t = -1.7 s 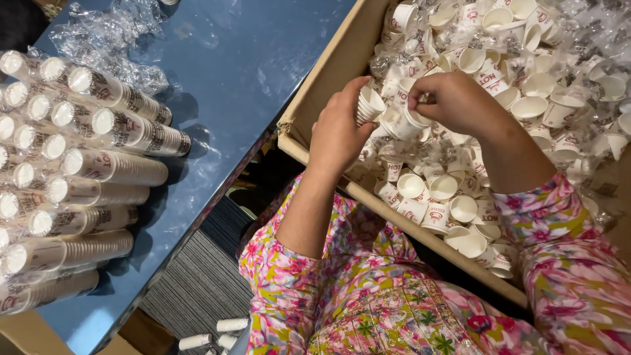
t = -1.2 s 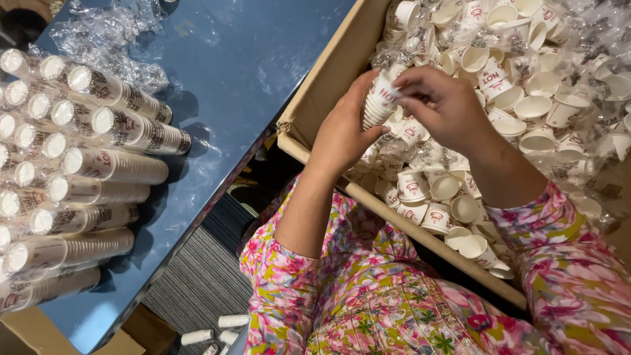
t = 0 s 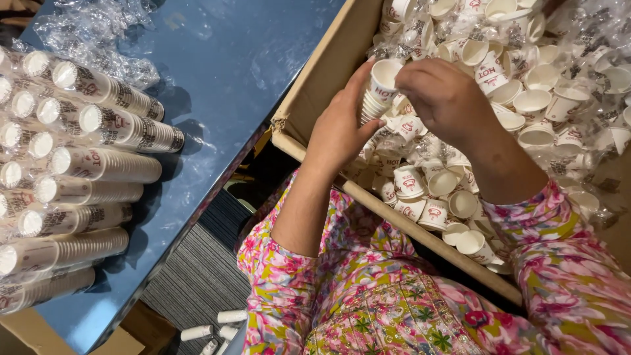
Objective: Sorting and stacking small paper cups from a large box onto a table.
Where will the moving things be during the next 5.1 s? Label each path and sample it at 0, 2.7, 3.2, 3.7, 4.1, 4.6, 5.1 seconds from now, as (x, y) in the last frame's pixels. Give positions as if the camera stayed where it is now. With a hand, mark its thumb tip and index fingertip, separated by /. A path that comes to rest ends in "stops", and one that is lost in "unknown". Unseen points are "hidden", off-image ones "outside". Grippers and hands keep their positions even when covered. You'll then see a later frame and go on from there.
stack of nested white paper cups: (378, 100) (263, 312) (250, 331) outside (277, 259) (354, 152) (341, 142)
small white paper cup: hidden hidden hidden hidden (362, 152) (385, 144) hidden
left hand: (384, 125)/(369, 60) (283, 327)/(228, 309) (275, 336)/(235, 325) outside/(194, 353) (288, 266)/(251, 234) (353, 175)/(351, 133) (348, 164)/(335, 112)
right hand: (406, 87)/(402, 79) (287, 296)/(232, 298) unknown

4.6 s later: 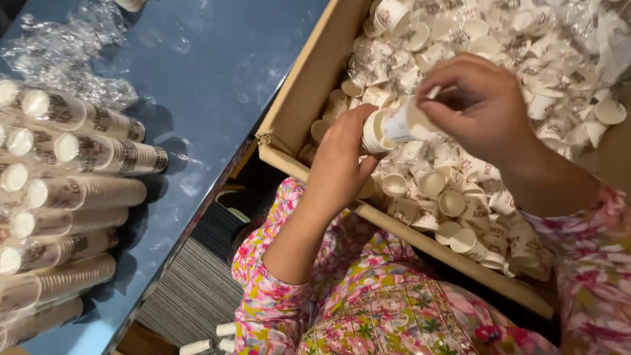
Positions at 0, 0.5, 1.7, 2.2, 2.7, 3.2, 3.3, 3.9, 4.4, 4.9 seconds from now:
stack of nested white paper cups: (377, 132) (364, 122) (363, 118) (360, 110) (353, 111) (352, 109) (358, 111) (381, 124) (375, 121) (374, 114)
left hand: (375, 157)/(374, 112) (370, 146)/(358, 91) (373, 145)/(357, 90) (369, 136)/(345, 90) (362, 133)/(337, 90) (365, 129)/(340, 86) (368, 133)/(347, 87) (382, 148)/(376, 99) (388, 143)/(369, 99) (383, 136)/(360, 94)
right hand: (427, 94)/(427, 84) (362, 133)/(356, 116) (368, 118)/(363, 110) (391, 113)/(380, 106) (346, 127)/(337, 107) (360, 119)/(355, 104) (375, 115)/(371, 98) (421, 93)/(418, 88) (362, 139)/(357, 121) (437, 57)/(418, 40)

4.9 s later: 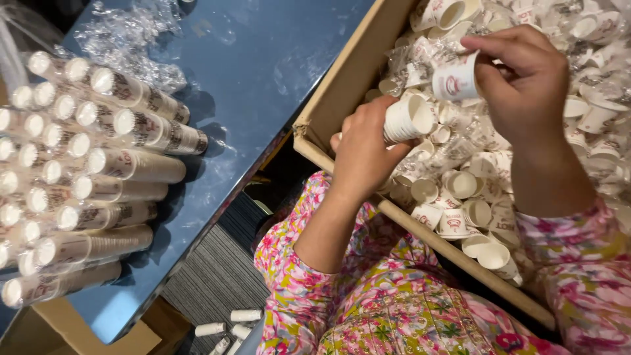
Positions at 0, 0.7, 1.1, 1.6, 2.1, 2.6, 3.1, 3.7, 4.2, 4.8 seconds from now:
stack of nested white paper cups: (407, 119) (391, 115) (398, 116) (402, 117) (404, 119) (403, 117) (362, 116) (272, 237) (270, 243) (286, 233)
small white paper cup: hidden hidden (457, 60) (415, 109) hidden hidden hidden hidden hidden hidden
left hand: (413, 142)/(394, 98) (402, 137)/(381, 92) (406, 138)/(385, 94) (406, 144)/(390, 99) (407, 146)/(394, 101) (409, 141)/(391, 98) (388, 142)/(345, 104) (301, 247)/(254, 222) (294, 249)/(259, 228) (306, 248)/(273, 221)
right hand: (479, 67)/(461, 48) (377, 168)/(376, 162) (462, 82)/(474, 69) (429, 130)/(430, 113) (467, 277)/(446, 263) (459, 220)/(438, 211) (385, 148)/(382, 139) (309, 239)/(266, 244) (353, 148)/(345, 133) (363, 142)/(358, 127)

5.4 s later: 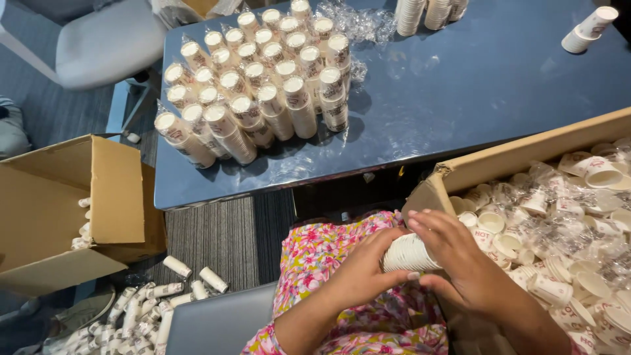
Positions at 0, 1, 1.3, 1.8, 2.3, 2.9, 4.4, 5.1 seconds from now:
stack of nested white paper cups: (412, 255) (571, 208) outside outside outside (317, 160) (288, 193) (283, 223)
clear plastic sleeve: hidden hidden (576, 206) (576, 198) (531, 185) (324, 237) (314, 291) (278, 264)
left hand: (411, 277)/(406, 231) (488, 221)/(480, 181) (564, 186)/(552, 162) (543, 185)/(552, 180) (492, 162)/(503, 141) (318, 248)/(308, 240) (282, 245)/(269, 209) (302, 275)/(246, 222)
right hand: (418, 272)/(412, 222) (519, 231)/outside outside outside outside (319, 172)/(357, 110) (285, 244)/(298, 162) (302, 224)/(307, 198)

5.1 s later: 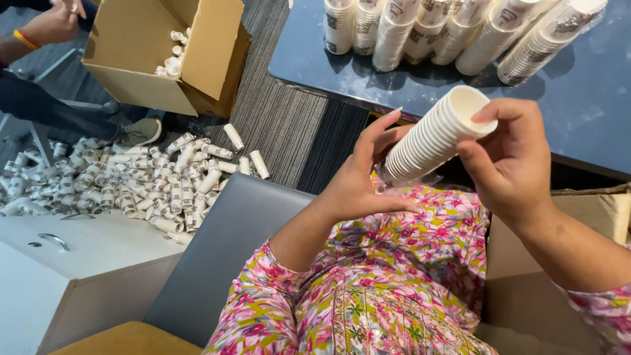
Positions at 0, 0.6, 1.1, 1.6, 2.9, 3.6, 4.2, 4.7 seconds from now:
stack of nested white paper cups: (434, 138) (419, 139) (409, 164) (413, 183) (392, 177) (393, 181) (381, 201) (422, 192)
clear plastic sleeve: (399, 177) (389, 170) (392, 172) (403, 189) (392, 178) (395, 181) (383, 201) (424, 194)
left hand: (413, 201)/(393, 115) (412, 182)/(378, 106) (420, 188)/(385, 111) (430, 205)/(422, 139) (408, 218)/(396, 151) (372, 129)/(383, 133) (397, 122)/(394, 119) (434, 158)/(429, 129)
right hand: (459, 151)/(481, 125) (439, 151)/(449, 88) (421, 160)/(414, 132) (406, 177)/(410, 130) (424, 146)/(418, 156) (424, 140)/(421, 116) (409, 173)/(415, 122) (437, 134)/(454, 114)

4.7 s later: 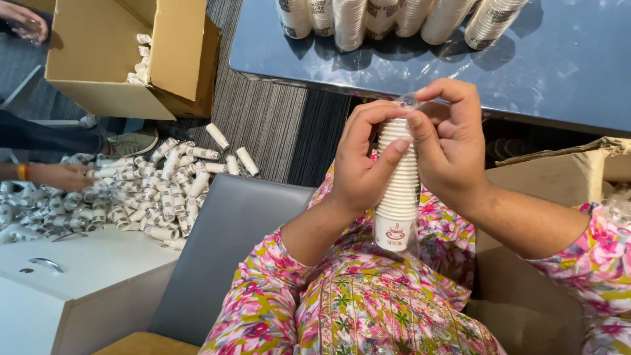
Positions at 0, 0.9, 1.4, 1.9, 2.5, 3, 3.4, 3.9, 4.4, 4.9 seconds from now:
stack of nested white paper cups: (397, 182) (396, 192) (421, 171) (365, 95) outside outside outside stops
clear plastic sleeve: (399, 184) (399, 195) (425, 177) (364, 90) outside outside outside stops
left hand: (408, 145)/(400, 117) (375, 92)/(390, 93) (352, 119)/(358, 100) (402, 123)/(380, 90) (439, 69)/(432, 38) (440, 65)/(430, 33) (435, 64)/(427, 35) (589, 147)/(603, 125) outside outside
right hand: (409, 121)/(424, 98) (406, 97)/(397, 98) (432, 70)/(423, 83) (425, 83)/(413, 78) (577, 29)/outside (537, 7)/outside outside outside outside outside

